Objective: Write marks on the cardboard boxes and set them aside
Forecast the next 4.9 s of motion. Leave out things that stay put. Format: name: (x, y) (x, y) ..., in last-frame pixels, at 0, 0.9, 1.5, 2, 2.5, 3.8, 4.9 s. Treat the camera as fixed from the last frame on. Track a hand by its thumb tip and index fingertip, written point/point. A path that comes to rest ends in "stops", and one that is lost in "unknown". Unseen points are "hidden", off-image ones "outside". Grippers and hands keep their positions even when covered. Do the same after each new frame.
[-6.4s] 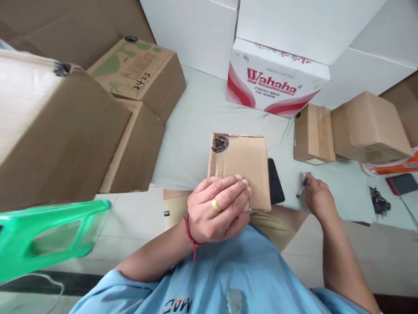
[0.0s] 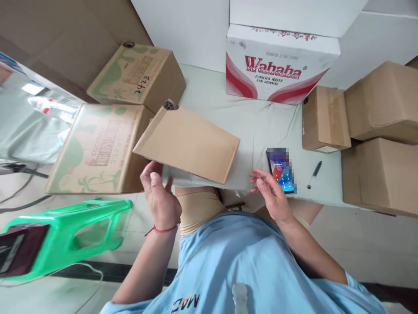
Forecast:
plain taped cardboard box with black corner mark: (188, 145) (226, 154) (256, 156) (243, 166) (205, 164) (225, 170) (228, 190)
left hand: (156, 177)/(163, 160) (209, 194)/(203, 167) (225, 205)/(227, 186) (171, 197)/(208, 176) (156, 182)/(167, 166) unknown
right hand: (257, 180)/(252, 172) (255, 179)/(253, 175) (257, 193)/(260, 176) (262, 198)/(258, 184) (256, 197)/(258, 174) (299, 187)/(269, 174) (269, 195)/(270, 179)

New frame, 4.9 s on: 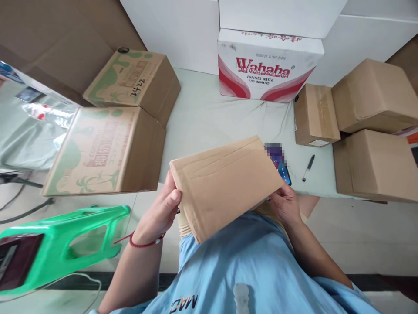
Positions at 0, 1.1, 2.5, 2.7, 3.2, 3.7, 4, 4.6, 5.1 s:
plain taped cardboard box with black corner mark: (225, 185) (214, 154) (229, 167) stops
black marker pen: (308, 167) (308, 167) (311, 166) (354, 145) (261, 122) (251, 121) (251, 120) (247, 121) (248, 121)
left hand: (177, 190)/(192, 169) (173, 152)/(171, 157) (249, 181)/(252, 161) (249, 180)/(253, 161) (244, 157)/(242, 147) (242, 153)/(238, 133) stops
right hand: (266, 189)/(266, 174) (261, 167)/(258, 157) (315, 168)/(317, 171) (323, 153)/(330, 154) (248, 125)/(249, 127) (244, 127)/(245, 129) (246, 123)/(247, 126) (246, 124)/(247, 127) (251, 128)/(250, 131)

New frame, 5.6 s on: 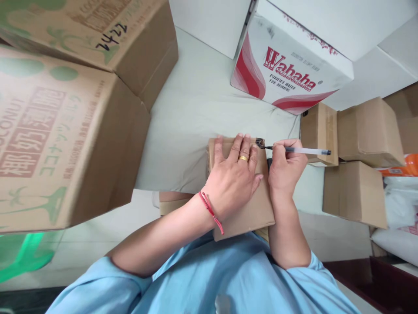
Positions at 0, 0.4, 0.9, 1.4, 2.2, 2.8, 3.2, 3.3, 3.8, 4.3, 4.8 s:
plain taped cardboard box with black corner mark: (241, 188) (240, 187) (239, 186) (238, 182) (246, 187) (245, 187) (248, 186) (249, 186) (251, 188) (246, 187) (247, 189)
black marker pen: (298, 150) (306, 154) (311, 197) (312, 194) (312, 194) (312, 194) (312, 194) (312, 194) (312, 194) (300, 189) (291, 195)
black smartphone: (301, 192) (301, 192) (301, 192) (290, 189) (311, 194) (342, 209) (311, 175) (300, 174) (282, 159) stops
left hand: (259, 172)/(255, 146) (259, 173)/(255, 146) (257, 172)/(255, 148) (257, 177)/(261, 154) (247, 230)/(257, 218) (249, 228)/(260, 218) (247, 229)/(259, 219) (247, 228)/(259, 219) (245, 229)/(257, 219) (213, 209)/(207, 178) (221, 216)/(218, 186)
right hand: (278, 145)/(275, 149) (285, 143)/(283, 145) (308, 190)/(302, 184) (268, 189)/(285, 182) (272, 187)/(285, 174) (253, 189)/(285, 169) (273, 171)/(295, 165) (270, 172)/(290, 167) (268, 157)/(277, 152) (295, 183)/(296, 189) (280, 197)/(273, 194)

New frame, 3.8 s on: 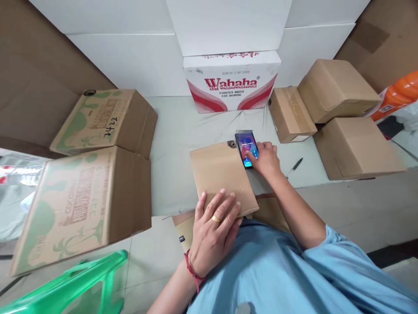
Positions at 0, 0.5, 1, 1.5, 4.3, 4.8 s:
plain taped cardboard box with black corner mark: (222, 181) (222, 183) (226, 184) (292, 178) (319, 160) (319, 160)
green-printed coconut cardboard box: (85, 205) (85, 205) (85, 205) (85, 205) (218, 186) (217, 176)
black marker pen: (294, 168) (292, 167) (258, 174) (331, 173) (268, 194) (264, 191)
left hand: (235, 218)/(240, 205) (203, 209)/(192, 188) (213, 214)/(208, 191) (274, 240)/(265, 185) (181, 211)/(186, 190) (187, 217)/(181, 196)
right hand: (249, 151)/(258, 144) (290, 164)/(296, 169) (260, 180)/(260, 181) (328, 185)/(323, 182) (256, 187)/(246, 185) (253, 195)/(247, 186)

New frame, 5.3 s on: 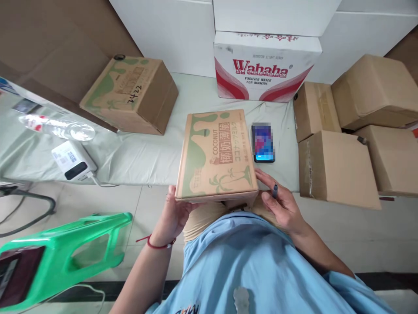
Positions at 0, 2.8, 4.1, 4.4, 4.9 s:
green-printed coconut cardboard box: (217, 157) (218, 169) (217, 150) (176, 174) (223, 166)
black marker pen: (275, 192) (188, 226) (301, 172) (283, 171) (270, 181)
right hand: (261, 194)/(252, 176) (193, 201)/(155, 187) (272, 164)/(256, 141) (258, 169)/(248, 144) (258, 183)/(254, 178)

